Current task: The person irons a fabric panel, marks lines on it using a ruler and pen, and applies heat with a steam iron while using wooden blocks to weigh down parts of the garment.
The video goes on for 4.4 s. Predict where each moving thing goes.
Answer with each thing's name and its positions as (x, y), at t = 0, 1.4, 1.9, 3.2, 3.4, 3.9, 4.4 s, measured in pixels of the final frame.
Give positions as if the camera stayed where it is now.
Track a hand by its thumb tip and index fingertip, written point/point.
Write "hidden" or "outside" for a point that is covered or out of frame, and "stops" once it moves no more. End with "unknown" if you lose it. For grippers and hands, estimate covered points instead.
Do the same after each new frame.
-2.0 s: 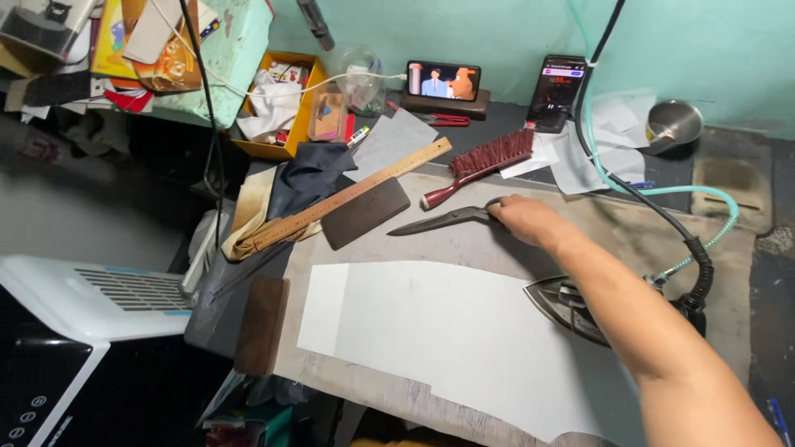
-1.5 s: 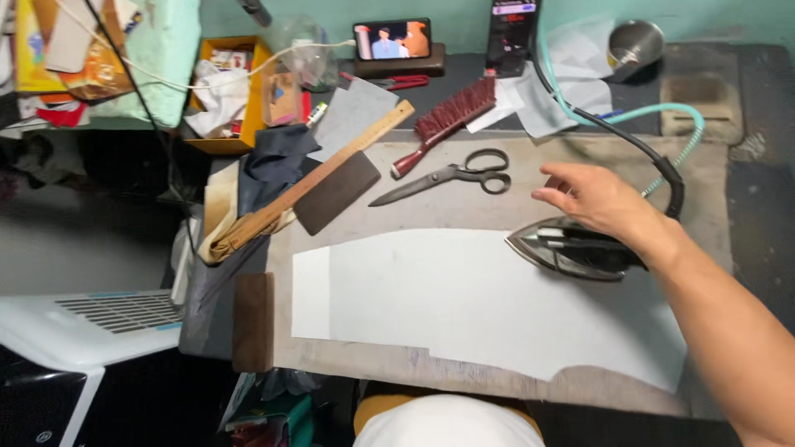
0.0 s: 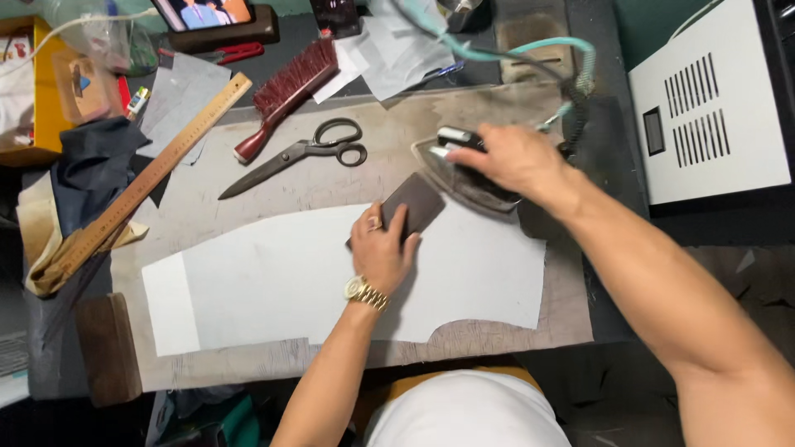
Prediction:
steam iron: (475, 174) (494, 207) (496, 205) (494, 207) (496, 210) (499, 204) (499, 204)
dark rectangular weight block: (400, 211) (351, 241) (343, 238) (374, 293) (355, 261) (234, 308) (185, 278)
left hand: (415, 238)/(405, 208) (366, 257)/(348, 238) (363, 252)/(341, 235) (389, 311)/(366, 290) (364, 284)/(346, 259) (250, 325)/(228, 304) (207, 296)/(179, 279)
right hand: (448, 160)/(486, 156) (472, 210)/(512, 204) (475, 211)/(508, 200) (471, 208)/(488, 193) (477, 205)/(493, 184) (444, 311)/(449, 308) (427, 309)/(432, 304)

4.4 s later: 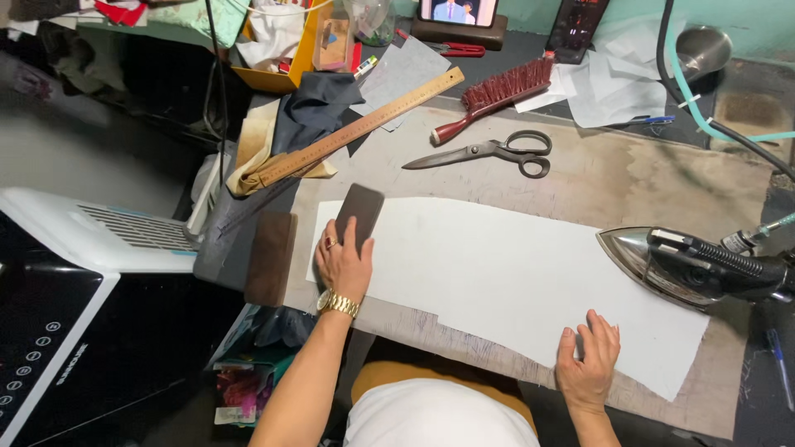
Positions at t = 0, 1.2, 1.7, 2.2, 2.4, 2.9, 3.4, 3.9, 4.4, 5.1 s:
dark rectangular weight block: (354, 223) (370, 234) (334, 176) stops
gray interfacing fabric rectangle: hidden outside outside outside outside (433, 255) (450, 262) (447, 256) (444, 257) (438, 250)
left hand: (372, 245)/(356, 222) (377, 253)/(368, 227) (89, 304)/(84, 297) outside outside (414, 308)/(416, 309) (389, 281)/(396, 283) (404, 237)/(405, 216) (389, 261)/(399, 249) (334, 229)/(335, 211)
right hand: (568, 333)/(575, 331) (563, 287)/(565, 284) unknown

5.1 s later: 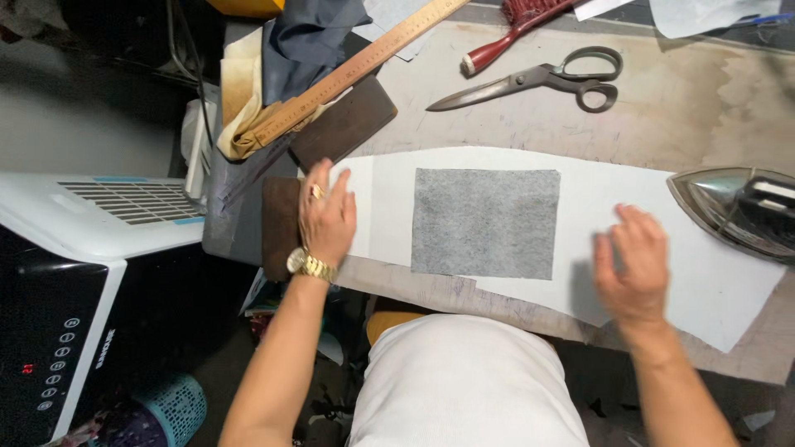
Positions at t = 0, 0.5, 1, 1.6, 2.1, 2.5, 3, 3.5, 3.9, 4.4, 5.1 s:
steam iron: (743, 211) (757, 213) (620, 217) (453, 191) (452, 164) (516, 115) (474, 219) (450, 243) (441, 282) (512, 347) (504, 208)
dark rectangular weight block: (343, 125) (357, 128) (434, 283) (425, 282) (466, 251) (439, 169) (437, 160) (437, 160) (437, 160) (437, 160) (413, 146)
brown rectangular weight block: (281, 228) (281, 228) (281, 228) (281, 228) (281, 228) (281, 228) (281, 228) (284, 223) (397, 224) (417, 273) (412, 274)
left hand: (350, 191)/(349, 170) (372, 153)/(355, 116) (439, 303)/(442, 277) (435, 300)/(438, 278) (475, 274)/(479, 248) (450, 195)/(453, 167) (346, 198)/(342, 177) (303, 242)/(280, 218) (386, 248)/(395, 222) (401, 292)/(416, 271) (403, 176)/(408, 145)
right hand: (601, 235)/(608, 230) (754, 225)/outside (613, 202)/(621, 199) (418, 212)/(451, 199) (422, 184)/(455, 162) (481, 129)/(530, 114) (438, 229)/(476, 223) (410, 259)/(447, 257) (396, 306)/(430, 295) (488, 349)/(532, 355) (469, 202)/(510, 206)

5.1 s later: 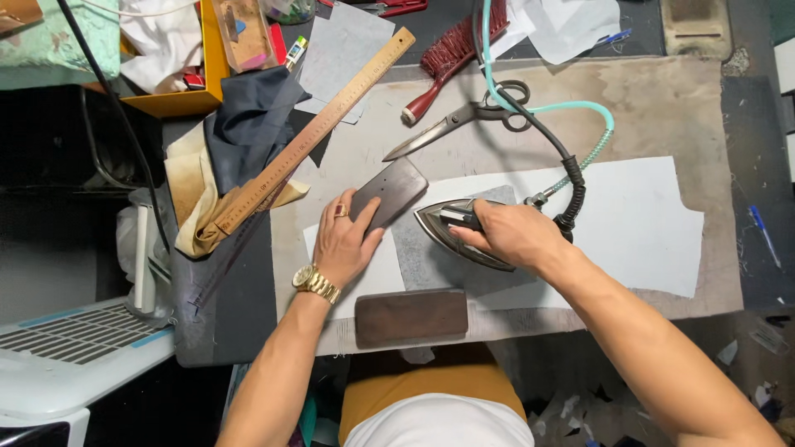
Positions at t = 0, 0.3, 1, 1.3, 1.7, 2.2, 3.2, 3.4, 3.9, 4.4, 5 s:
steam iron: (484, 231) (493, 207) (567, 226) (504, 250) (505, 289) (585, 336) (629, 188) (629, 179) (642, 180) stops
dark rectangular weight block: (383, 199) (409, 246) (483, 188) (483, 188) (483, 188) (483, 188) (483, 188) (483, 188) (483, 188) (472, 186) (477, 147)
brown rectangular weight block: (411, 318) (411, 318) (411, 318) (418, 320) (402, 292) (494, 279) (492, 295) (489, 295) (497, 294) (464, 268) (325, 247)
left hand: (380, 228)/(377, 200) (402, 273)/(407, 244) (466, 237)/(474, 223) (424, 339)/(426, 310) (409, 313)/(403, 290) (497, 301)/(503, 278) (502, 314)/(496, 288) (499, 314)/(492, 289) (505, 313)/(500, 286) (475, 292)/(463, 262) (341, 260)/(320, 247)
right hand: (455, 234)/(489, 228) (473, 202)/(507, 199) (577, 219)/(585, 207) (495, 267)/(529, 246) (491, 331)/(519, 302) (589, 348)/(616, 342) (642, 182)/(683, 181) (646, 173)/(683, 173) (660, 169)/(682, 168) (475, 212)/(460, 183) (453, 162)/(447, 139)

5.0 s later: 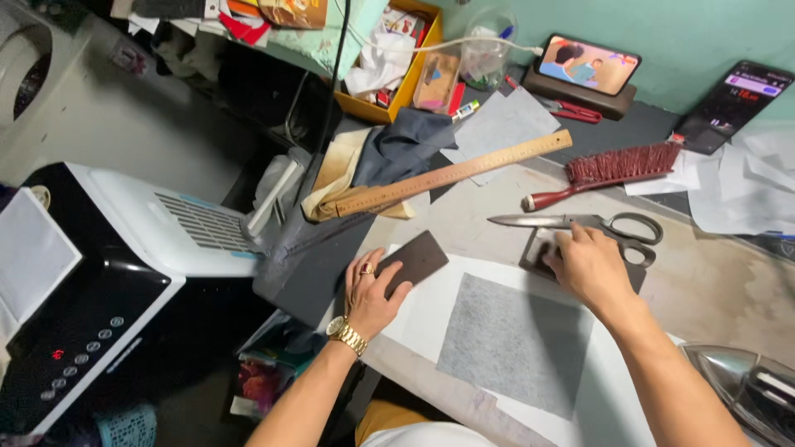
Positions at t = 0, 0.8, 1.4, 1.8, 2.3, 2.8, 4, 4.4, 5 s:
brown rectangular weight block: (404, 266) (419, 253) stops
wooden ruler: (447, 175) (445, 181) (469, 260) (436, 188) (454, 314) (458, 314) (456, 316) (455, 313) (471, 294)
pink tailor's chalk: hidden hidden (575, 326) (515, 389) (535, 400) (550, 399) (527, 363) (524, 353) (559, 372)
left hand: (409, 284)/(399, 263) (379, 201)/(379, 186) (388, 309)/(375, 283) (385, 269)/(390, 253) (398, 303)/(413, 295) (400, 302)/(415, 293) (398, 300)/(414, 292) (398, 299)/(414, 292) (462, 318)/(463, 316)
right hand: (551, 260)/(557, 238) (434, 107)/(435, 108) (569, 333)/(581, 312) (511, 390)/(506, 381) (532, 397)/(529, 392) (545, 398)/(542, 395) (524, 364)/(527, 362) (521, 354)/(522, 353) (554, 373)/(554, 378)

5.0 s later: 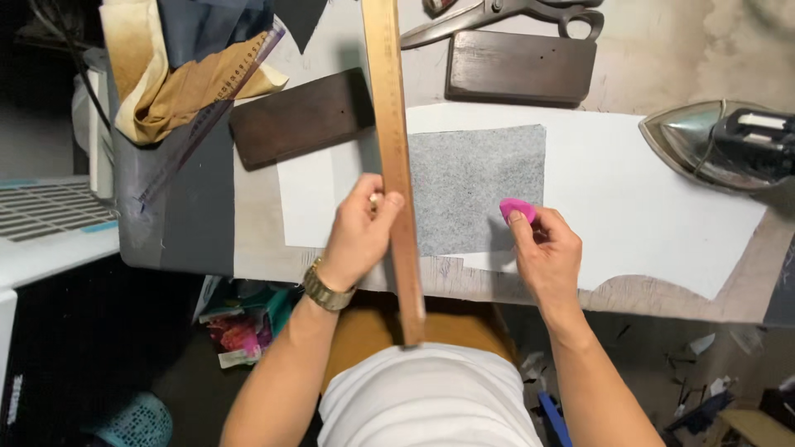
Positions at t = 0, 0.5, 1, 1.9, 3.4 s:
wooden ruler: (395, 161) (451, 255) (453, 254) (457, 251) (307, 185)
pink tailor's chalk: (517, 210) (536, 264) (523, 249) (481, 138) (467, 139)
left hand: (391, 196)/(392, 192) (455, 276)/(441, 237) (453, 277)/(443, 239) (457, 274)/(446, 237) (290, 192)/(297, 170)
right hand: (512, 212)/(513, 217) (541, 267)/(535, 271) (527, 252)/(530, 243) (488, 141)/(487, 132) (478, 153)/(471, 151)

